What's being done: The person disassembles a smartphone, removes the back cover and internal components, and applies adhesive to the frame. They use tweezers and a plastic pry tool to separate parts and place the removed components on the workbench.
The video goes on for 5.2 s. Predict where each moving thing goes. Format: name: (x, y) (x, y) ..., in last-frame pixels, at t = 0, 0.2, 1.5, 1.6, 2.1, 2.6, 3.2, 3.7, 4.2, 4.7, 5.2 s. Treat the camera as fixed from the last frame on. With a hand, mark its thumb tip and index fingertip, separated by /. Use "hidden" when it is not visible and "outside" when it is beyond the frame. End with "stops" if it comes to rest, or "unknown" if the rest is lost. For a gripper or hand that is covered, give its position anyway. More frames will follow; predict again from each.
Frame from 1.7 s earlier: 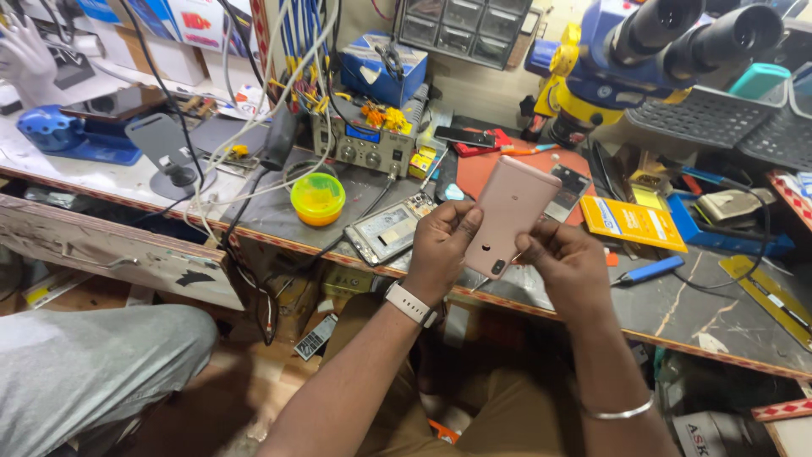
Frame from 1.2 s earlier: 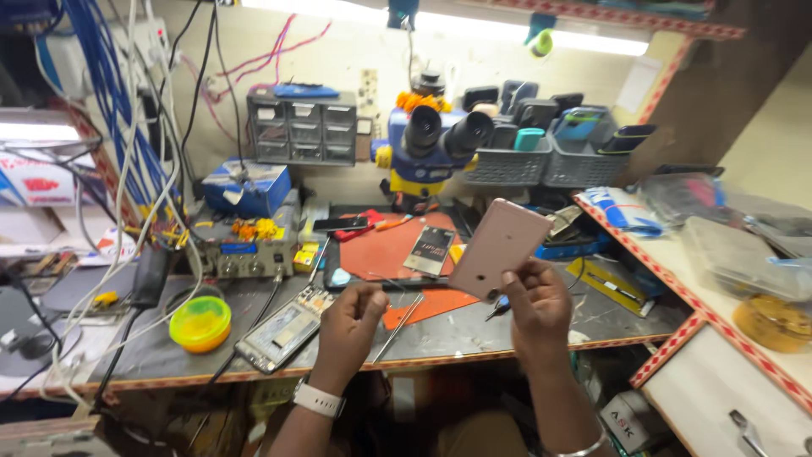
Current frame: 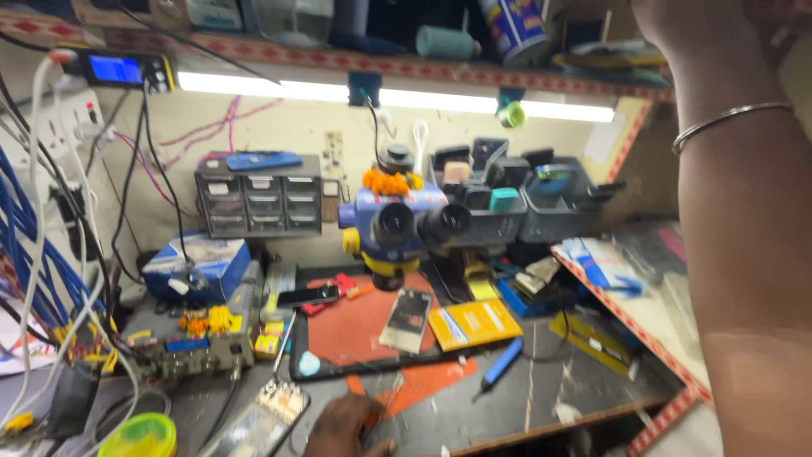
disassembled smartphone frame: (258, 425) (258, 425) (258, 425) (258, 425) (275, 425) (295, 434) (325, 435) (323, 437) (320, 433) (312, 430) (312, 431)
metal tweezers: (388, 399) (388, 399) (388, 399) (388, 399) (388, 399) (364, 447) (380, 430) (379, 418) (381, 408) stops
left hand: (388, 445)/(383, 411) (393, 423)/(386, 416) (389, 432)/(370, 419) (374, 429)/(355, 411) (286, 447)/(255, 392) (239, 404)/(300, 366) (280, 411)/(339, 377) (277, 410)/(340, 378) (274, 408)/(330, 370) (267, 408)/(322, 369) (267, 409)/(319, 370)

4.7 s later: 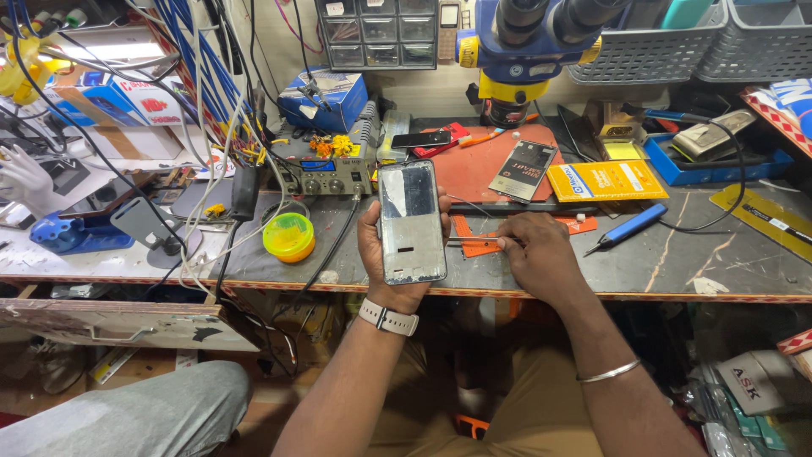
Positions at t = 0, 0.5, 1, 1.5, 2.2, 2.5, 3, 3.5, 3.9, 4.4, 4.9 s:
disassembled smartphone frame: (411, 222) (411, 224) (410, 229) (435, 235) (453, 233) (458, 220) (454, 224) (452, 223) (457, 225) (455, 221) (455, 217)
metal tweezers: (477, 240) (482, 238) (485, 238) (491, 237) (506, 237) (505, 235) (500, 229) (513, 229) (518, 232) (521, 236) (510, 246)
left hand: (374, 202)/(425, 179) (374, 203)/(423, 182) (376, 210)/(419, 188) (407, 214)/(440, 204) (445, 212)/(449, 201) (453, 199)/(447, 192) (441, 199)/(421, 184) (445, 212)/(435, 197) (453, 215)/(440, 197) (454, 221)/(424, 185) (447, 224)/(426, 193)
right hand: (500, 242)/(502, 235) (502, 241)/(504, 235) (505, 239)/(506, 235) (505, 239)/(511, 228) (501, 243)/(509, 228) (502, 238)/(507, 228) (473, 220)/(482, 217) (501, 223)/(507, 223) (504, 227)/(509, 228) (537, 227)/(539, 231) (520, 232)/(525, 231)

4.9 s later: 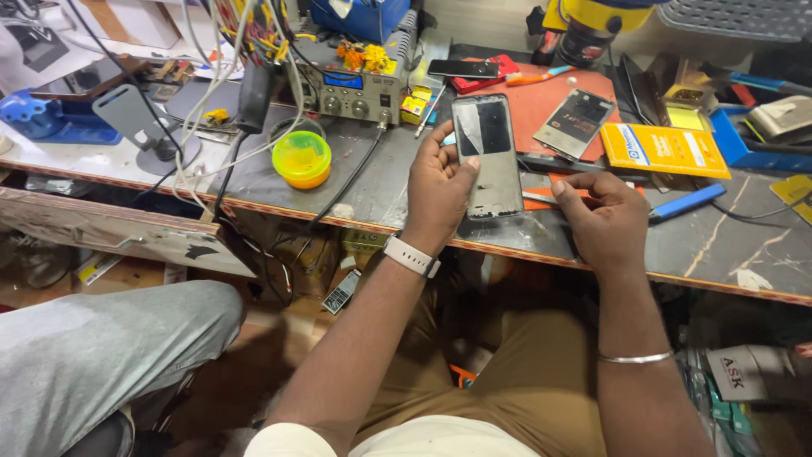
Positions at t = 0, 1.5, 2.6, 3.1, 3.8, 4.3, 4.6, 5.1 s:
disassembled smartphone frame: (488, 156) (493, 167) (491, 182) stops
metal tweezers: (546, 198) (553, 200) (631, 224) (603, 242) (600, 235) (588, 216) (582, 192) (591, 203)
left hand: (477, 162)/(458, 123) (478, 165)/(461, 135) (479, 160)/(449, 140) (475, 161)/(448, 133) (478, 161)/(463, 130) stops
right hand: (559, 185)/(563, 185) (549, 211)/(544, 188) (588, 210)/(603, 210) (567, 225)/(577, 219) (571, 220)/(574, 213) (550, 201)/(552, 190) (544, 188)/(545, 177) (549, 196)/(552, 187)

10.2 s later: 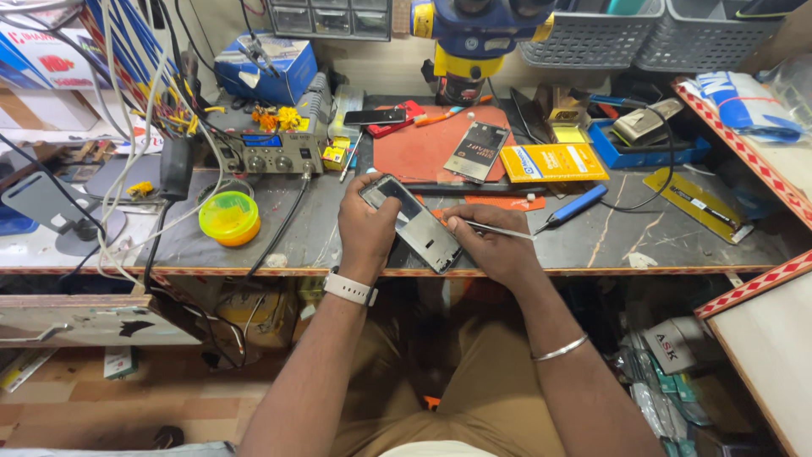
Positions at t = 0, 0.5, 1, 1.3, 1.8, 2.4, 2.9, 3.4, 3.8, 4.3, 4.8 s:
metal tweezers: (490, 227) (494, 229) (498, 227) (494, 228) (500, 229) (516, 219) (498, 217) (476, 214) (515, 229) (503, 229) (505, 231)
left hand: (394, 200)/(383, 178) (393, 200)/(381, 177) (392, 198)/(380, 176) (395, 199)/(384, 179) (399, 197)/(388, 174) (397, 184)/(385, 168) (393, 174)/(380, 165) (417, 189)/(403, 178) (395, 194)/(382, 173) (400, 197)/(388, 174) (407, 199)/(400, 173)
right hand: (451, 223)/(448, 213) (457, 223)/(455, 218) (462, 223)/(459, 218) (455, 224)/(454, 216) (459, 225)/(459, 218) (471, 219)/(470, 214) unknown

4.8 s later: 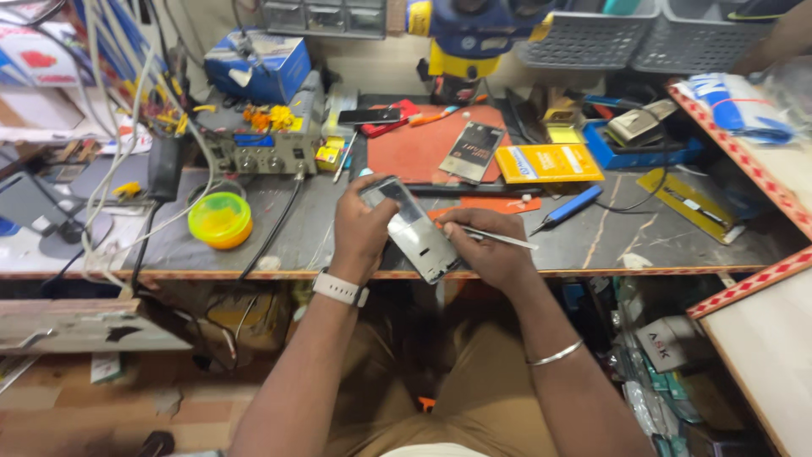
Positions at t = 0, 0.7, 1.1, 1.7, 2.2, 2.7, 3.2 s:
disassembled smartphone frame: (410, 228) (418, 237) (419, 250) stops
metal tweezers: (491, 235) (479, 224) (473, 213) (483, 213) (478, 214) stops
left hand: (396, 203)/(389, 177) (406, 210)/(403, 182) (409, 217)/(414, 189) stops
right hand: (448, 228)/(446, 218) (439, 211)/(437, 200) (438, 200)/(437, 188) (436, 200)/(435, 189) (432, 201)/(430, 190) (429, 198)/(428, 190) (439, 200)/(436, 195)

